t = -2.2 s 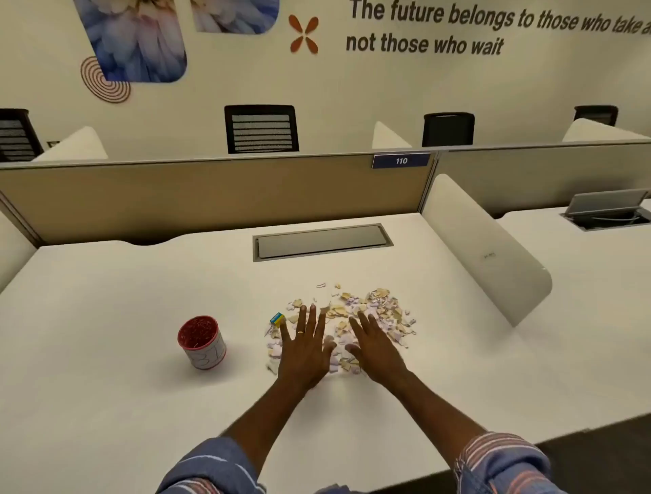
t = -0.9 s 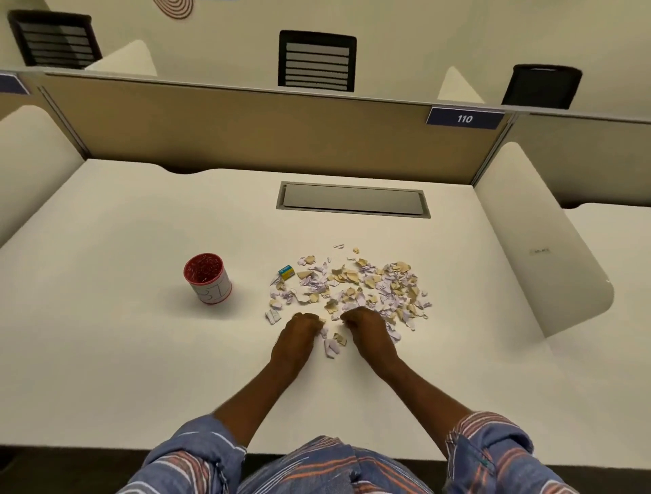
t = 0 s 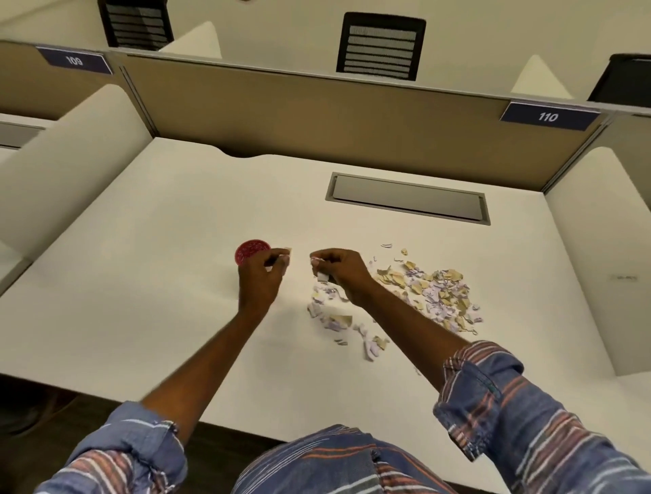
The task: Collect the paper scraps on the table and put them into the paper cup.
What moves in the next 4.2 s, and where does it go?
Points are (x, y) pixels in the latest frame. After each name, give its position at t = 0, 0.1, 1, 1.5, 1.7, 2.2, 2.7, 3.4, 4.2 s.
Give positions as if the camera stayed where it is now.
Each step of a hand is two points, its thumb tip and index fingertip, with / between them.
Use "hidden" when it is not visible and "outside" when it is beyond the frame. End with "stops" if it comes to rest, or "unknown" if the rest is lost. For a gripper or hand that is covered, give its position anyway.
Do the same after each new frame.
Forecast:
bunch of paper scraps: (284, 255) (268, 248) (246, 246) hidden hidden hidden hidden hidden hidden
bunch of paper scraps: (319, 269) (302, 261) (257, 243) hidden hidden hidden hidden hidden hidden
bunch of paper scraps: hidden hidden hidden hidden hidden (359, 326) (364, 328) (332, 287) (248, 248)
left hand: (282, 258)/(286, 253) (267, 249)/(269, 245) (241, 246)/(245, 236) (289, 272)/(289, 266) (320, 312)/(317, 281) (354, 336)/(359, 313) (355, 328)/(353, 327) (325, 289)/(326, 285) (243, 251)/(242, 239)
right hand: (314, 265)/(313, 261) (296, 256)/(296, 252) (267, 246)/(257, 241) (327, 286)/(330, 277) (353, 319)/(368, 289) (369, 352)/(366, 319) (380, 331)/(373, 324) (338, 289)/(339, 284) (257, 245)/(257, 238)

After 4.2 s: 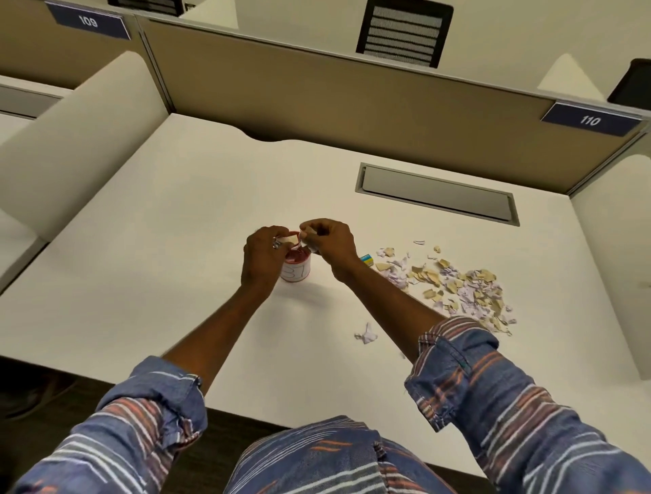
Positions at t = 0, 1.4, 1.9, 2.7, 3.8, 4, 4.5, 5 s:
bunch of paper scraps: hidden hidden hidden (413, 334) (446, 344) (461, 352) (431, 348) (415, 339)
bunch of paper scraps: hidden hidden hidden hidden (491, 346) (494, 347) (462, 358) (436, 341)
left hand: (288, 244)/(286, 231) (329, 263)/(334, 256) (376, 348)/(383, 336) (424, 348)/(418, 320) (431, 339)/(438, 329) (457, 356)/(467, 331) (432, 349)/(430, 345) (411, 361)/(418, 339)
right hand: (304, 239)/(303, 231) (345, 287)/(344, 284) (413, 362)/(406, 348) (464, 344)/(449, 319) (502, 347)/(497, 337) (487, 363)/(496, 334) (459, 381)/(461, 346) (450, 359)/(435, 337)

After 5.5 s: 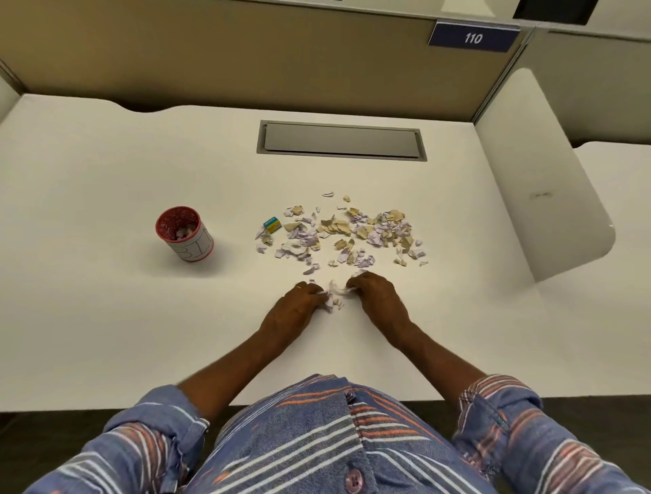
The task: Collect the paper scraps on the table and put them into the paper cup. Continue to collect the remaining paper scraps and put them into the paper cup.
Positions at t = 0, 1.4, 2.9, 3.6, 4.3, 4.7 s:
bunch of paper scraps: (328, 296) (176, 218) (177, 223) hidden hidden hidden
bunch of paper scraps: (349, 285) (200, 218) hidden hidden hidden hidden
bunch of paper scraps: hidden hidden hidden hidden (310, 267) (312, 285)
bunch of paper scraps: hidden hidden hidden (311, 273) (331, 269) (335, 290)
left hand: (323, 302)/(329, 293) (168, 220)/(176, 214) (170, 221)/(182, 215) (251, 243)/(251, 225) (321, 315)/(321, 277) (303, 303)/(309, 294)
right hand: (362, 290)/(351, 284) (205, 227)/(204, 218) (226, 215)/(235, 215) (323, 272)/(312, 267) (338, 285)/(330, 259) (346, 287)/(334, 278)

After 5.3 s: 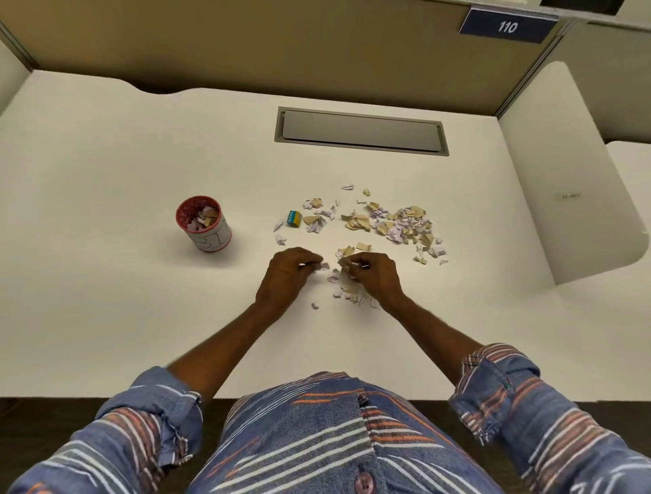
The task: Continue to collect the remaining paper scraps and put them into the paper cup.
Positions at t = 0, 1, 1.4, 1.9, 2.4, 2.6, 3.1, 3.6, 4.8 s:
bunch of paper scraps: (321, 265) (203, 210) (190, 210) hidden hidden hidden hidden hidden hidden
bunch of paper scraps: (347, 265) (244, 211) (206, 201) (199, 205) hidden hidden hidden hidden hidden
left hand: (316, 264)/(318, 257) (198, 211)/(203, 204) (176, 199)/(185, 190) (165, 190)/(174, 177) (190, 193)/(197, 187) (194, 205)/(205, 201) (206, 214)/(214, 214) (294, 252)/(297, 245) (352, 266)/(362, 252)
right hand: (349, 269)/(345, 263) (242, 218)/(242, 215) (203, 204)/(205, 201) (211, 205)/(200, 189) (223, 198)/(221, 191) (265, 215)/(266, 210) (319, 273)/(323, 258) (365, 306)/(362, 297) (424, 279)/(423, 262)

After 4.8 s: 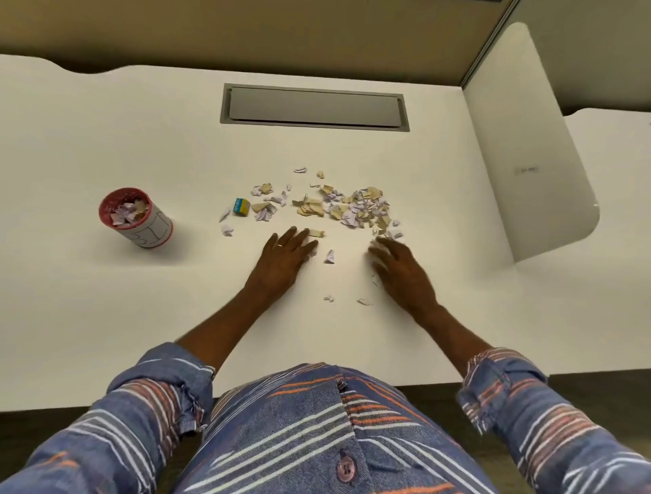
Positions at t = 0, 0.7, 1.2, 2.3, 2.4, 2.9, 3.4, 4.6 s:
bunch of paper scraps: hidden hidden hidden hidden (285, 272) (287, 270) (274, 265) (120, 211)
bunch of paper scraps: (381, 233) (354, 263) (358, 269) (337, 278) (336, 278) (334, 277) (326, 269) (248, 256)
left hand: (302, 255)/(314, 239) (343, 300)/(331, 254) (317, 265)/(321, 254) (292, 282)/(295, 266) (292, 287)/(284, 248) (291, 283)/(290, 270) (267, 265)/(273, 261) (106, 218)/(126, 196)
right hand: (377, 264)/(376, 247) (363, 269)/(363, 262) (349, 296)/(373, 255) (359, 299)/(341, 284) (357, 295)/(340, 283) (353, 292)/(338, 285) (337, 279)/(331, 272) (242, 256)/(247, 249)

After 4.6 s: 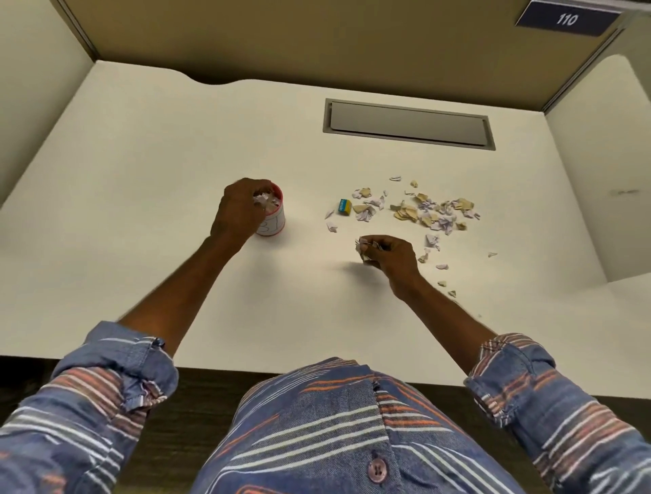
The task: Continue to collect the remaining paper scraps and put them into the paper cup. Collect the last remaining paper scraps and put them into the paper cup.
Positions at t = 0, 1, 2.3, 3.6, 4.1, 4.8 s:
bunch of paper scraps: (267, 200) (253, 193) hidden hidden hidden hidden
bunch of paper scraps: (365, 250) (265, 188) hidden hidden hidden hidden
bunch of paper scraps: hidden hidden (429, 254) (429, 254) (421, 262) (430, 276)
left hand: (256, 204)/(272, 187) (242, 197)/(248, 177) (265, 207)/(269, 203) (371, 231)/(362, 210) (378, 267)/(364, 251) (373, 262)/(377, 257)
right hand: (361, 249)/(362, 243) (278, 184)/(264, 174) (355, 259)/(347, 245) (433, 296)/(444, 266) (426, 248)/(432, 224) (465, 245)/(483, 226)

